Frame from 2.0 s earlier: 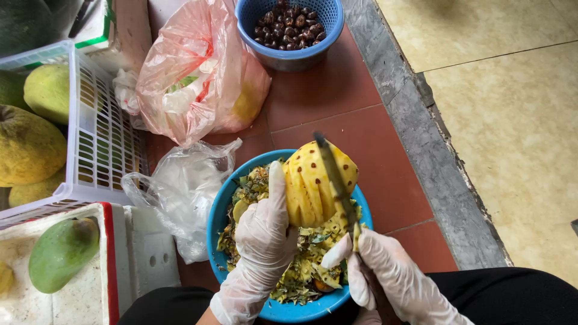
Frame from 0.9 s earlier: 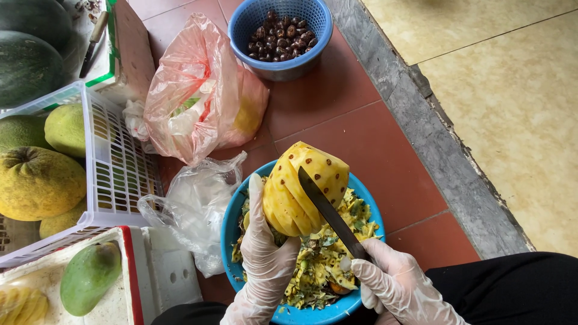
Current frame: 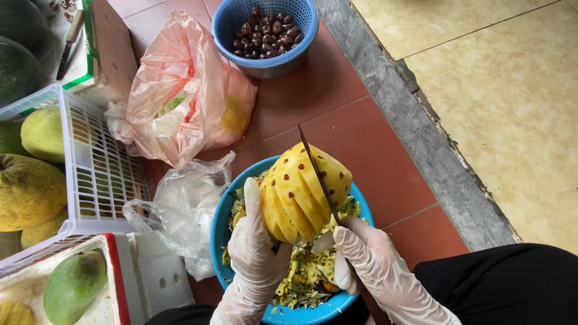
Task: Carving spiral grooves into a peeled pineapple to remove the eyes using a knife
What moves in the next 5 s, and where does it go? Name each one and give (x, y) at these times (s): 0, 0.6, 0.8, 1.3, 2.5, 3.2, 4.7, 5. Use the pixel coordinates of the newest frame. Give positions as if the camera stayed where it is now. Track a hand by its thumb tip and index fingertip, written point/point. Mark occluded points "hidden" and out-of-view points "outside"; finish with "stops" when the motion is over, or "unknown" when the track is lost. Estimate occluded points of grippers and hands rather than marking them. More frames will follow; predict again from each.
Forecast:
peeled yellow pineapple: (304, 192) (297, 191) (296, 192) (297, 194) (290, 185) (282, 180) (287, 187) (276, 177)
dark-bladed knife with wooden handle: (336, 218) (357, 227) (353, 227) (349, 224) (337, 230) (330, 229) (352, 214) (369, 214)
left hand: (281, 233)/(250, 188) (291, 239)/(255, 181) (290, 240)/(259, 183) (287, 242)/(255, 183) (276, 214)/(235, 189) (271, 210)/(230, 192) (271, 216)/(243, 189) (276, 217)/(224, 175)
right hand: (341, 229)/(325, 234) (375, 235)/(337, 279) (374, 237)/(339, 272) (369, 227)/(332, 269) (356, 280)/(339, 270) (352, 268)/(328, 279) (369, 195)/(332, 270) (386, 235)/(355, 244)

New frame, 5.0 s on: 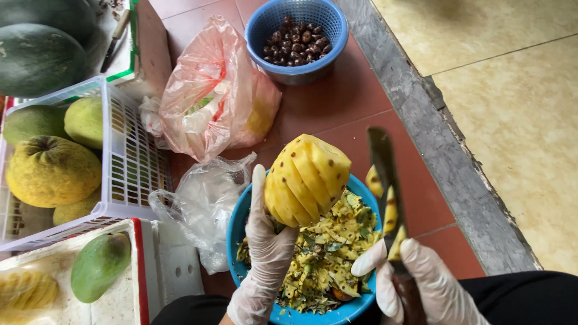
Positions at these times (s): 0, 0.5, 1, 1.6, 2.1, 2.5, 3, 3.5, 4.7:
peeled yellow pineapple: (305, 181) (305, 182) (309, 186) (311, 189) (317, 195) (325, 202) (319, 194) (317, 195) (313, 193)
dark-bladed knife with wooden handle: (394, 226) (350, 232) (350, 234) (348, 229) (346, 227) (345, 226) (379, 231) (374, 231) (378, 224)
left hand: (302, 218)/(258, 173) (311, 228)/(269, 176) (312, 233)/(277, 182) (315, 232)/(279, 183) (317, 235)/(278, 183) (323, 236)/(284, 183) (319, 244)/(291, 184) (323, 239)/(291, 183) (294, 238)/(271, 179)
right hand: (409, 247)/(377, 253) (361, 263)/(359, 264) (362, 265)/(362, 265) (359, 259)/(358, 259) (357, 261)/(353, 256) (350, 262)/(350, 253) (400, 247)/(357, 290) (394, 246)/(354, 283) (390, 238)/(363, 257)

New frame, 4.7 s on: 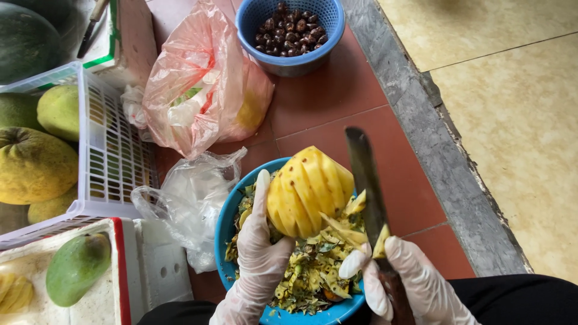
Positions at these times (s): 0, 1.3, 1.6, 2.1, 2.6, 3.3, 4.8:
peeled yellow pineapple: (309, 192) (293, 185) (303, 187) (288, 180) (303, 191) (309, 196) (300, 189)
dark-bladed knife with wooden handle: (377, 226) (318, 234) (326, 225) (348, 232) (342, 235) (339, 233) (330, 239)
left hand: (288, 240)/(264, 178) (284, 242)/(278, 194) (302, 233)/(270, 183) (281, 236)/(269, 182) (290, 243)/(291, 206) (292, 248)/(289, 197) (286, 243)/(293, 215)
right hand: (389, 242)/(360, 260) (324, 265)/(326, 270) (328, 247)/(323, 260) (368, 246)/(332, 287) (359, 243)/(332, 278) (352, 235)/(323, 276) (337, 267)/(341, 272)

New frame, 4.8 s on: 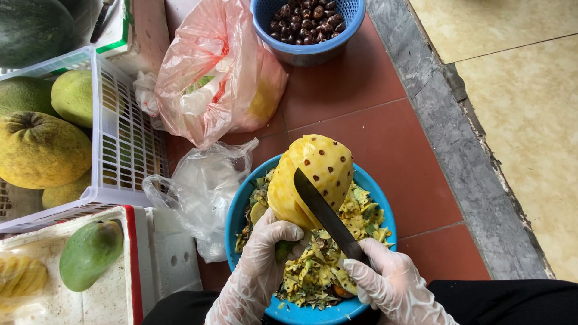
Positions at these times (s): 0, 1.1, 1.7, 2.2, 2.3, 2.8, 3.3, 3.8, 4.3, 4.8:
peeled yellow pineapple: (311, 181) (314, 181) (317, 187) (317, 190) (318, 191) (325, 195) (320, 191) (304, 178) (306, 180) (318, 191)
dark-bladed knife with wooden handle: (340, 233) (346, 230) (359, 231) (354, 230) (355, 232) (355, 218) (354, 218) (336, 243) (330, 243) (327, 239)
left hand: (295, 236)/(302, 208) (300, 243)/(290, 180) (295, 241)/(307, 217) (296, 243)/(305, 220) (298, 245)/(306, 225) (303, 249)/(309, 222) (300, 246)/(306, 203) (292, 226)/(296, 213) (287, 228)/(291, 226) (296, 241)/(303, 234)
right hand: (347, 261)/(350, 267) (350, 252)/(333, 259) (374, 249)/(342, 279) (368, 243)/(336, 277) (365, 242)/(334, 275) (370, 223)/(334, 239) (369, 219)/(338, 255) (347, 281)/(342, 277) (341, 274)/(345, 279) (340, 270)/(344, 272)

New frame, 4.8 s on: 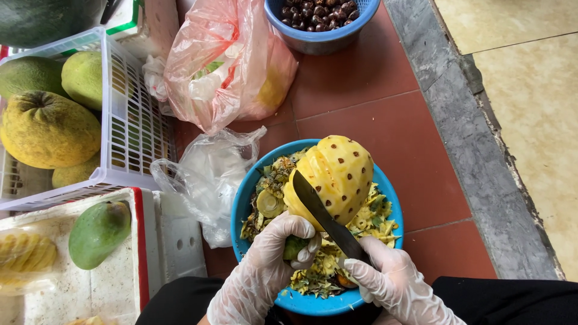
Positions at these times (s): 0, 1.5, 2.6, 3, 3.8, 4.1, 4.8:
peeled yellow pineapple: (330, 182) (332, 186) (337, 192) (320, 175) (325, 180) (324, 179) (330, 186)
dark-bladed knife with wooden handle: (336, 231) (364, 243) (353, 229) (362, 235) (352, 247) (346, 238) (373, 242)
left hand: (306, 232)/(312, 225) (303, 231)/(311, 229) (314, 242)/(321, 222) (301, 224)/(307, 216) (295, 229)/(298, 246) (296, 233)/(302, 241) (297, 234)/(297, 249)
right hand: (348, 262)/(352, 265) (389, 265)/(356, 304) (372, 237)/(339, 276) (384, 281)/(362, 273) (362, 289)/(366, 268) (352, 276)/(358, 266) (395, 276)/(365, 304)

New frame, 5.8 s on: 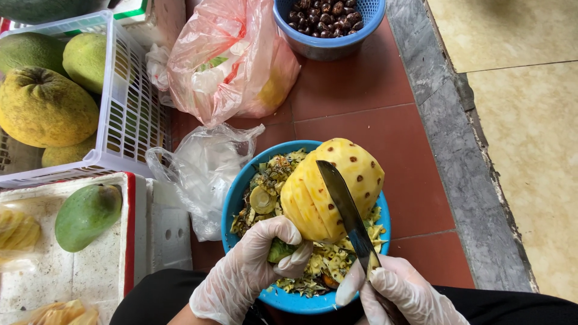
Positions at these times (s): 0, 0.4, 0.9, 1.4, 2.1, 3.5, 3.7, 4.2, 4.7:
peeled yellow pineapple: (331, 190) (335, 188) (315, 172) (319, 174) (312, 170) (308, 167) (308, 167) (306, 169) (318, 178)
dark-bladed knife with wooden handle: (359, 239) (367, 229) (356, 252) (344, 238) (334, 229) (333, 252) (334, 252) (326, 232) (357, 247)
left hand: (291, 237)/(288, 248) (305, 239)/(313, 229) (286, 222)/(294, 227) (294, 224)/(303, 220) (292, 227)/(300, 215) (288, 216)/(334, 210) (287, 217)/(345, 208) (290, 218)/(345, 209) (294, 221)/(298, 250)
right hand: (376, 271)/(349, 299) (381, 254)/(353, 283) (367, 282)/(355, 287) (355, 284)/(358, 268) (339, 268)/(345, 268) (346, 294)/(346, 263) (347, 292)/(346, 264) (335, 272)/(338, 253) (383, 279)/(346, 310)

